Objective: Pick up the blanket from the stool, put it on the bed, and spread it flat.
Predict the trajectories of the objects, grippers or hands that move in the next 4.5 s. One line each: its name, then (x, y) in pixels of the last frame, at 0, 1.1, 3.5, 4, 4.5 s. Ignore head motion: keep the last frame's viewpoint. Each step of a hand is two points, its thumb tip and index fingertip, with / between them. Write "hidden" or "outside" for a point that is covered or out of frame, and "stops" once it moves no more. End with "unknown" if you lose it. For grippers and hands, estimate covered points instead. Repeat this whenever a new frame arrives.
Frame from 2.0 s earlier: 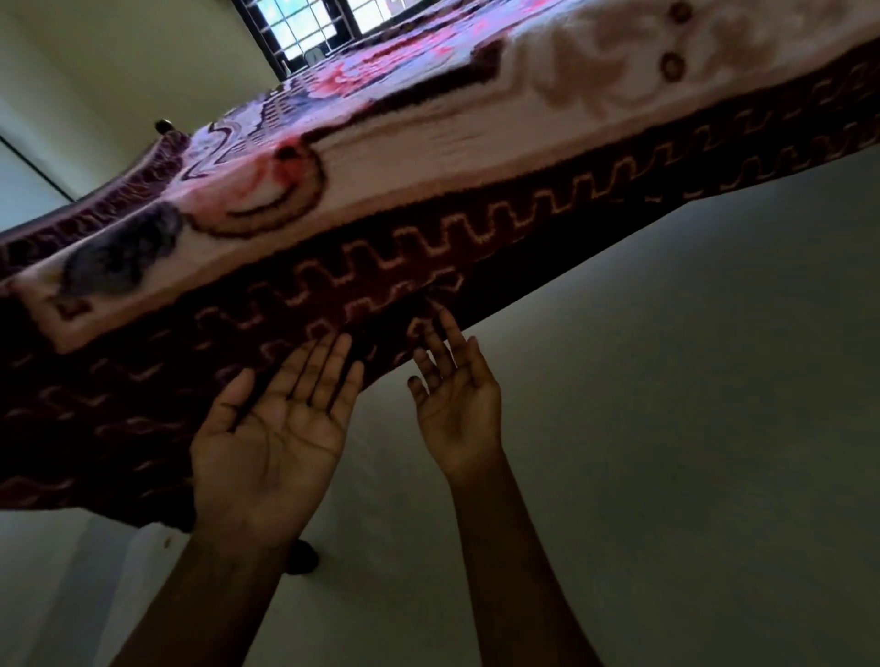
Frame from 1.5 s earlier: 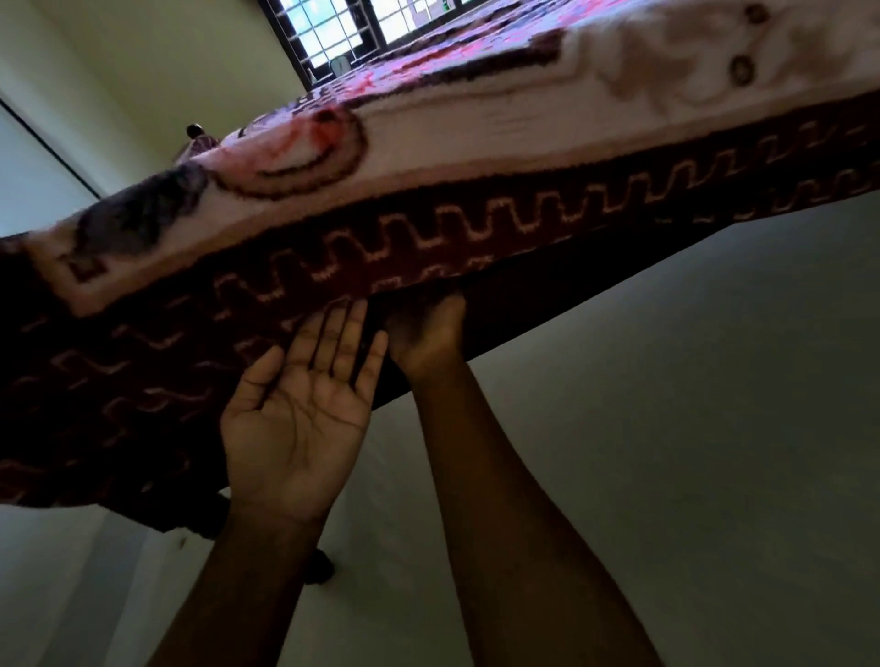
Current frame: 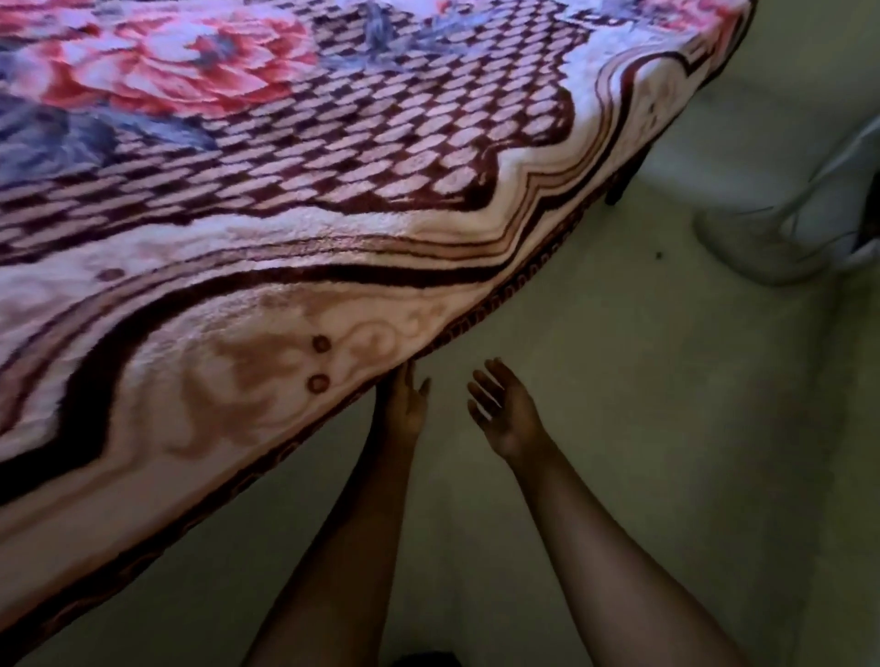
maroon floral blanket: (261, 179) (336, 142) (399, 204) (418, 193) (394, 157)
left hand: (401, 358)/(397, 346) (470, 298)/(458, 312) unknown
right hand: (488, 362)/(478, 363) (499, 302)/(470, 314) (502, 320)/(487, 315) (486, 299)/(472, 285) (460, 234)/(437, 219)

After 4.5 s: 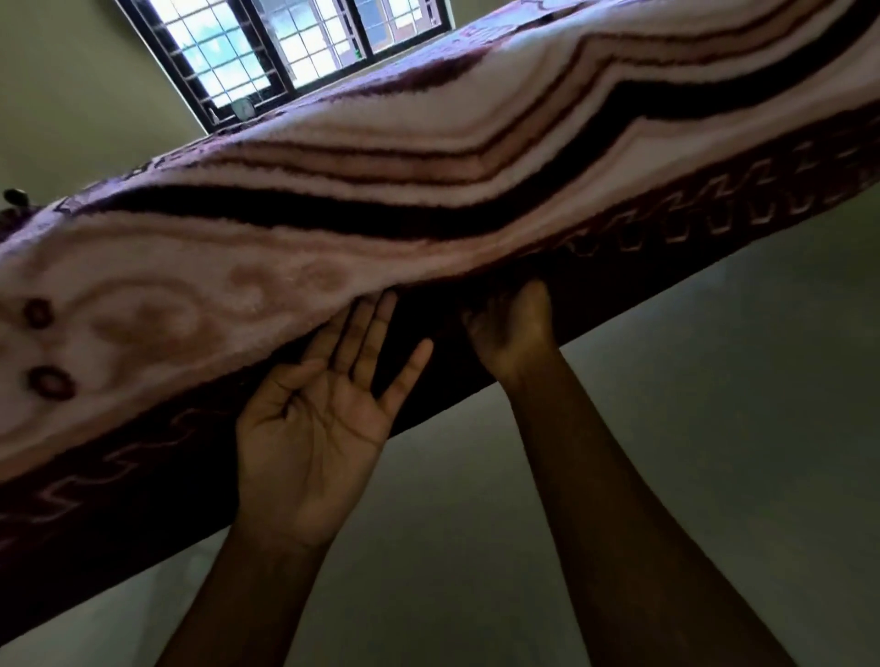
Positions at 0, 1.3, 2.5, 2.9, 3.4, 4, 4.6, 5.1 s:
maroon floral blanket: (399, 172) (377, 136) (516, 129) (566, 85) (618, 37) (573, 49) (637, 18) (638, 17)
left hand: (334, 363)/(362, 323) (423, 431)/(453, 408) (745, 284)/(745, 284) (784, 148)/(757, 183) (790, 106)/(713, 141) (777, 117)/(733, 128) outside outside
right hand: (514, 268)/(489, 251) (648, 440)/(615, 418) (825, 164)/(775, 205) (810, 226)/(786, 235) outside/(838, 170) (828, 210)/(782, 202) outside outside/(869, 95)

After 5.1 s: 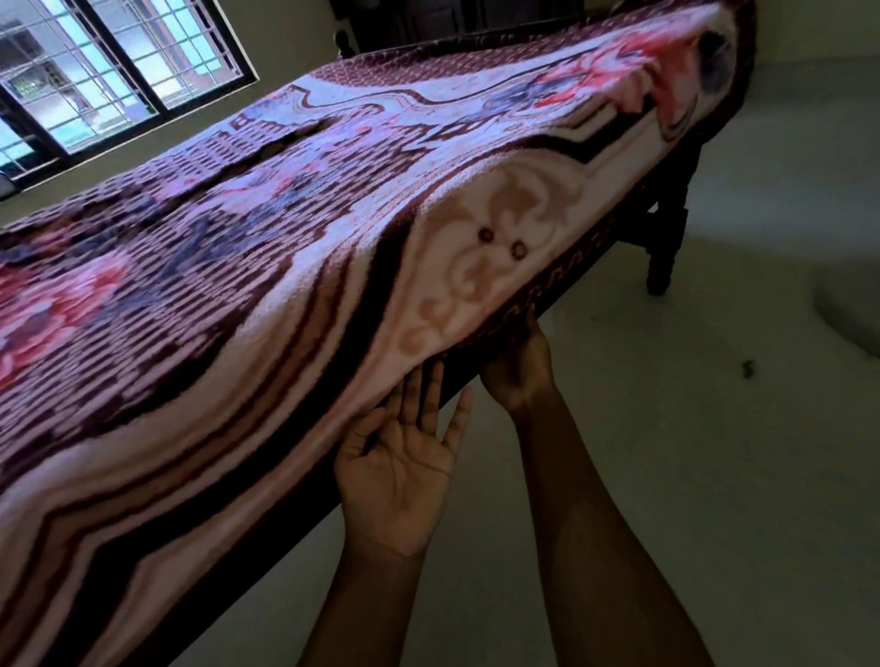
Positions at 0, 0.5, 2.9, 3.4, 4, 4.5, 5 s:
maroon floral blanket: (268, 254) (285, 253) (173, 368) stops
left hand: (399, 410)/(411, 348) (395, 419)/(416, 361) (250, 421)/(272, 373) (247, 422)/(274, 369) unknown
right hand: (526, 298)/(487, 294) (559, 346)/(521, 329) (258, 347)/(274, 319) (274, 362)/(276, 322) unknown

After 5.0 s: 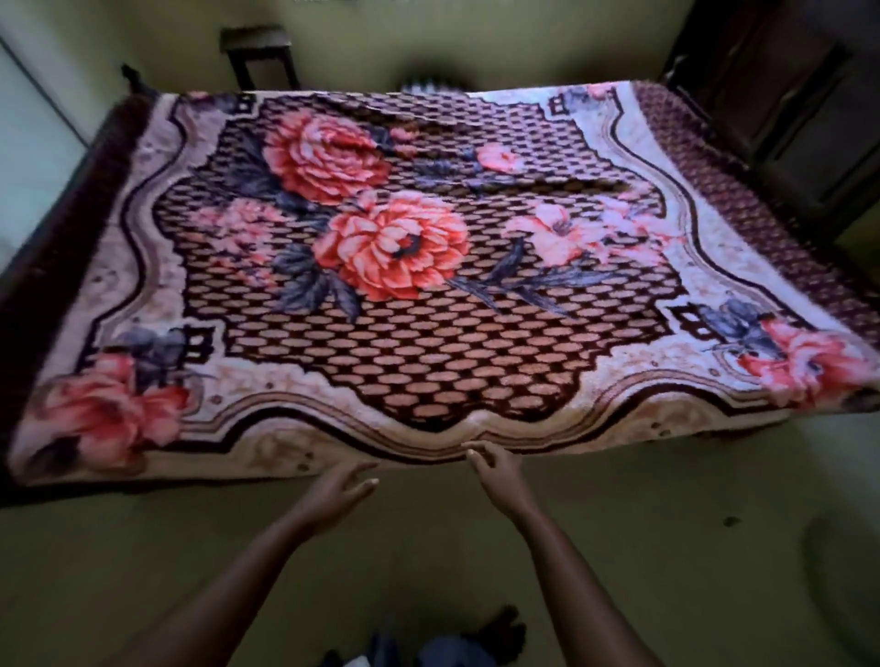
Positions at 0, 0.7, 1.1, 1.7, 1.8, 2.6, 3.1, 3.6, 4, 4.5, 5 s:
maroon floral blanket: (406, 254) (406, 254) (406, 254) (44, 223) (61, 230) (108, 210) (126, 214) (108, 217) (89, 178) (158, 175) (160, 195)
left hand: (371, 487)/(376, 468) outside outside outside outside outside outside/(19, 342) outside outside (25, 246)/(50, 257) (36, 248)/(67, 263)
right hand: (466, 456)/(460, 453) (43, 506)/(51, 500) outside outside outside outside outside outside outside (9, 285)/(12, 297) (20, 289)/(16, 308)

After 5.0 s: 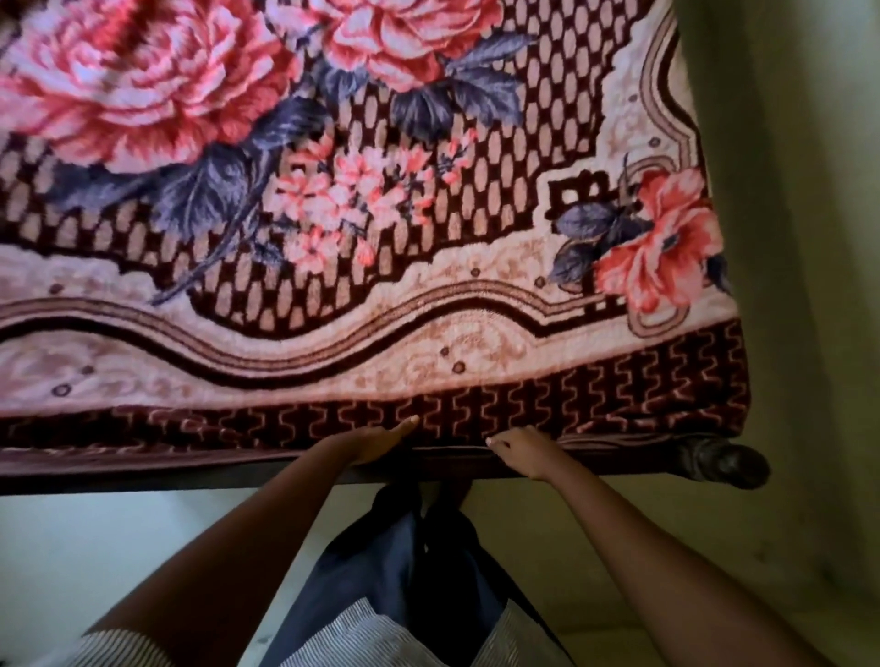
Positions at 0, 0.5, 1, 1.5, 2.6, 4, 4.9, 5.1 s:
maroon floral blanket: (385, 172) (388, 178) (397, 205) (465, 245) (417, 232) (168, 226) (103, 260) (89, 249)
left hand: (433, 417)/(401, 433) (339, 433)/(317, 432) (402, 444)/(401, 437) (545, 413)/(545, 379) (391, 428)/(399, 415) (103, 435)/(112, 451) outside/(0, 436) outside/(14, 438)
right hand: (487, 438)/(499, 456) (426, 441)/(435, 451) (499, 434)/(487, 429) (613, 446)/(600, 438) (471, 417)/(454, 410) (169, 452)/(189, 471) (29, 452)/(85, 471) (34, 457)/(71, 479)

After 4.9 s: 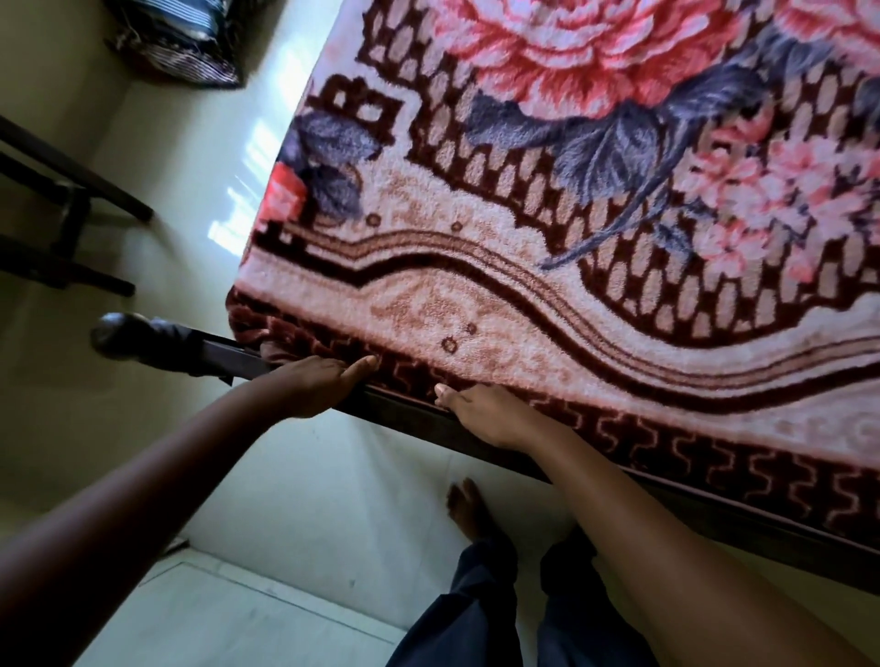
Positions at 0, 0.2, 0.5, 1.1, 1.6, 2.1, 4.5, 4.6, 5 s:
maroon floral blanket: (633, 199) (632, 182) (600, 195) (623, 169) (759, 27) (759, 27) outside outside outside
left hand: (367, 356)/(359, 356) (370, 367)/(369, 361) (332, 365)/(324, 367) (328, 359)/(331, 346) (319, 397)/(326, 381) (79, 413)/(109, 390) unknown
right hand: (433, 390)/(451, 425) (434, 397)/(442, 430) (419, 399)/(404, 387) (402, 395)/(395, 389) (418, 382)/(411, 373) (210, 369)/(218, 366) (561, 68)/(592, 107) (515, 51)/(553, 77) (461, 17)/(496, 6)

